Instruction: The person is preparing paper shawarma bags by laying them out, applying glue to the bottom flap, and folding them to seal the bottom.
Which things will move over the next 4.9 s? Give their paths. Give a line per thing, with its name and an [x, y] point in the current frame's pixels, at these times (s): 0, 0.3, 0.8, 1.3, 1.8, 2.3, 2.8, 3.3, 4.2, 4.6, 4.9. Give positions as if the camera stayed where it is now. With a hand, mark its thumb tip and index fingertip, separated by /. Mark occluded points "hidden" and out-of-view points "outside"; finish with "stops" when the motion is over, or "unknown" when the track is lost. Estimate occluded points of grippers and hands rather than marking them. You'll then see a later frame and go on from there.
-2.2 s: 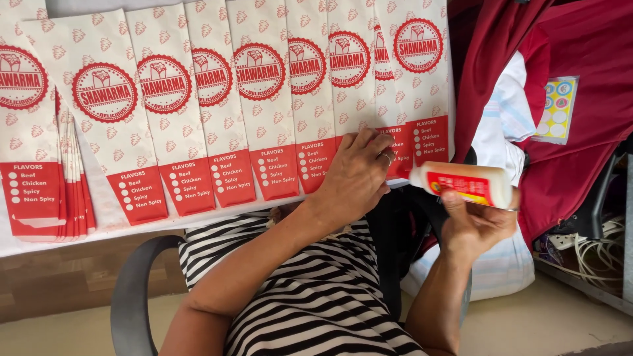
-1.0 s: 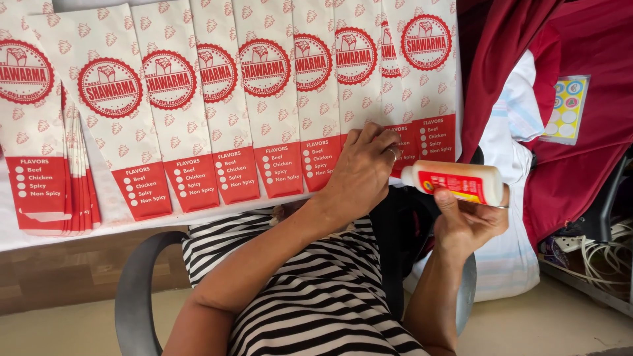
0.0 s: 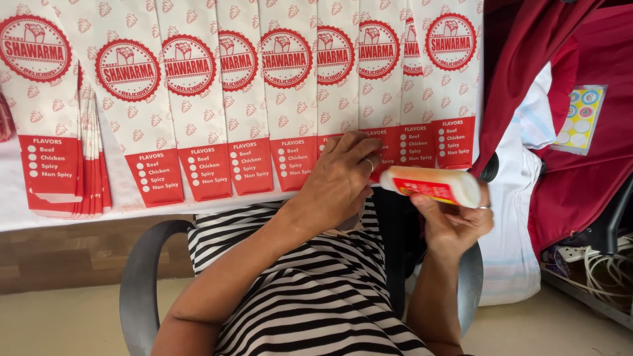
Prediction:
white glue bottle with red label: [431, 186] [433, 185] [455, 190] [461, 186] [480, 191] [404, 187] [407, 186] [424, 191] [410, 184] [382, 188] [364, 186]
left hand: [366, 190]/[376, 161] [371, 190]/[378, 160] [378, 172]/[378, 159] [360, 169]/[375, 159] [351, 169]/[366, 157] [331, 195]/[332, 173] [329, 199]/[332, 172] [333, 181]/[330, 172] [318, 172]/[330, 172] [280, 183]/[283, 178] [283, 201]/[281, 181]
right hand: [420, 198]/[455, 186] [423, 196]/[459, 186] [444, 198]/[475, 215] [446, 193]/[471, 196] [467, 195]/[489, 204] [391, 197]/[427, 179] [395, 195]/[430, 181] [411, 202]/[449, 185] [399, 193]/[434, 178] [371, 196]/[408, 173] [357, 196]/[386, 176]

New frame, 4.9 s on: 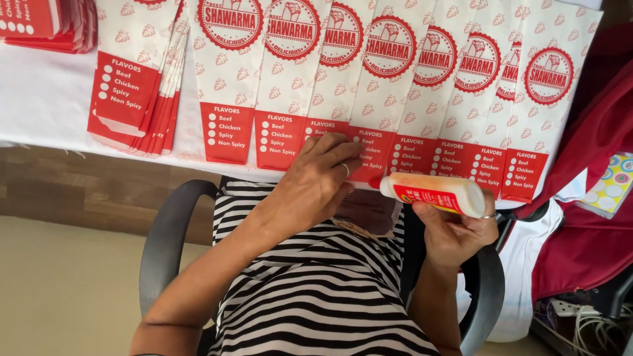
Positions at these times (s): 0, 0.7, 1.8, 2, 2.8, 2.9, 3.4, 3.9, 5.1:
white glue bottle with red label: [432, 193] [438, 193] [385, 173] [357, 169] [367, 171] [381, 174] [392, 167] [315, 156] [351, 167]
left hand: [352, 188]/[359, 167] [358, 174]/[358, 164] [306, 180]/[308, 161] [306, 183]/[309, 161] [294, 167]/[307, 162] [290, 167]/[307, 163] [265, 155]/[270, 150] [257, 184]/[258, 153] [236, 158]/[254, 156]
right hand: [422, 201]/[458, 188] [426, 202]/[466, 190] [373, 187]/[409, 168] [350, 183]/[382, 166] [358, 182]/[392, 165] [371, 185]/[406, 170] [381, 176]/[425, 153] [311, 175]/[338, 153] [341, 178]/[374, 155]

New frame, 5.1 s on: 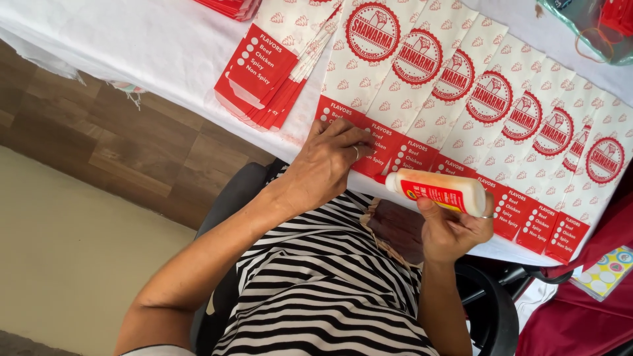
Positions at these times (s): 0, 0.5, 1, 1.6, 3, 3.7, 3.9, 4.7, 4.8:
white glue bottle with red label: [435, 191] [450, 188] [385, 157] [382, 157] [363, 144] [582, 7] outside hidden hidden
red and white shawarma paper bag: [590, 189] [590, 189] [590, 189] [590, 189] [590, 189] [590, 189] [590, 189] [612, 203] [611, 202]
left hand: [355, 153]/[371, 156] [345, 144]/[361, 149] [313, 156]/[324, 137] [310, 159]/[325, 133] [301, 138]/[326, 131] [308, 126]/[333, 126] [315, 127]/[335, 126] [599, 280]/[613, 278] [599, 277]/[615, 274]
right hand: [422, 198]/[461, 186] [438, 196]/[481, 182] [369, 172]/[402, 156] [370, 172]/[404, 155] [356, 160]/[387, 141] [574, 12]/outside outside [601, 282]/[618, 276] [605, 283]/[617, 278]

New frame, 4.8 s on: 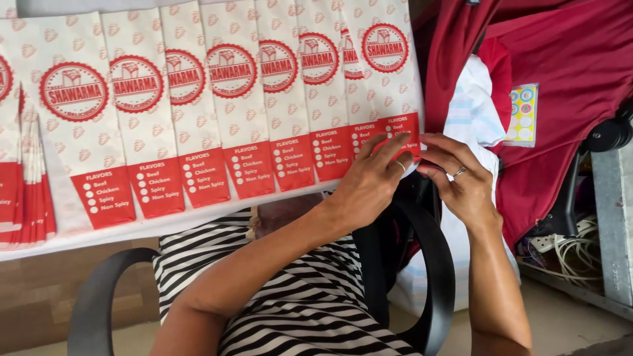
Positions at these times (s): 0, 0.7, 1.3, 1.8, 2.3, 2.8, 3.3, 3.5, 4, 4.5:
red and white shawarma paper bag: [392, 82] [382, 81] [382, 82] [381, 81] [382, 82] [382, 84] [378, 87] stops
left hand: [402, 164]/[409, 153] [389, 166]/[388, 160] [388, 156]/[388, 154] [392, 153]/[391, 142] [387, 156]/[389, 142] [380, 170]/[392, 154] [352, 176]/[354, 165] [351, 178]/[351, 171] [352, 167]/[349, 166] [348, 169]/[350, 159]
right hand: [414, 165]/[416, 154] [412, 156]/[410, 153] [402, 147]/[419, 141] [406, 143]/[417, 137] [400, 146]/[414, 136] [412, 142]/[412, 135] [370, 171]/[371, 162] [373, 170]/[372, 163] [370, 159]/[379, 159] [369, 158]/[379, 151]

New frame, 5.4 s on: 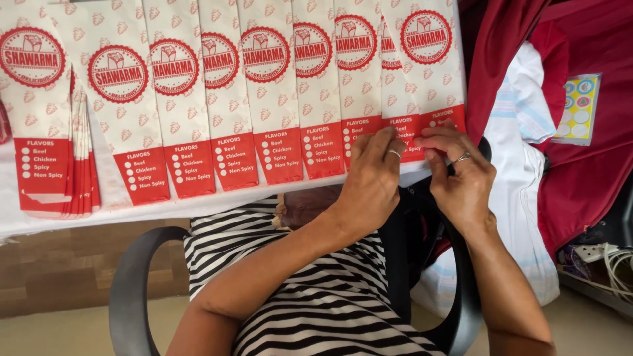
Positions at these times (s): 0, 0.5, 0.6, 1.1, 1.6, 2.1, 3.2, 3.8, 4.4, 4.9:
red and white shawarma paper bag: [396, 85] [392, 101] stops
left hand: [387, 170]/[401, 153] [350, 177]/[353, 163] [352, 176]/[353, 168] [353, 166]/[349, 170] [348, 167]/[352, 163] [355, 165]/[352, 157] [311, 184]/[312, 179] [312, 172]/[307, 168] [324, 169]/[312, 163] [304, 180]/[311, 168]
right hand: [421, 144]/[418, 142] [371, 171]/[370, 160] [373, 171]/[373, 162] [374, 160]/[382, 160] [373, 155]/[381, 152] [370, 156]/[377, 148] [328, 179]/[327, 173] [319, 167]/[328, 162] [324, 164]/[325, 158] [324, 166]/[321, 158]

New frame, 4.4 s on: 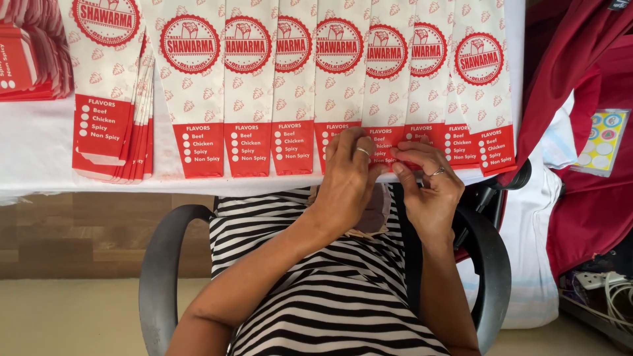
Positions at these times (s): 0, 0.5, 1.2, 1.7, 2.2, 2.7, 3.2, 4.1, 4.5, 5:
red and white shawarma paper bag: [338, 86] [338, 86] [336, 88] [337, 89] [338, 89] [335, 90] [333, 93] [325, 94] stops
red and white shawarma paper bag: [293, 84] [293, 84] [293, 84] [293, 84] [293, 84] [293, 84] [293, 84] [287, 92] [284, 92] [277, 93]
left hand: [383, 164]/[373, 156] [364, 172]/[375, 161] [330, 177]/[332, 170] [326, 170]/[324, 167] [324, 168]/[324, 160] [333, 164]/[328, 152] [312, 174]/[325, 165] [272, 174]/[271, 173] [274, 171]/[267, 169] [286, 166]/[274, 159]
right hand: [393, 158]/[396, 152] [393, 160]/[393, 151] [344, 178]/[344, 166] [349, 169]/[350, 167] [341, 161]/[349, 154] [350, 163]/[349, 156] [352, 163]/[349, 152] [295, 171]/[299, 172] [290, 166]/[297, 162] [294, 166]/[295, 161]

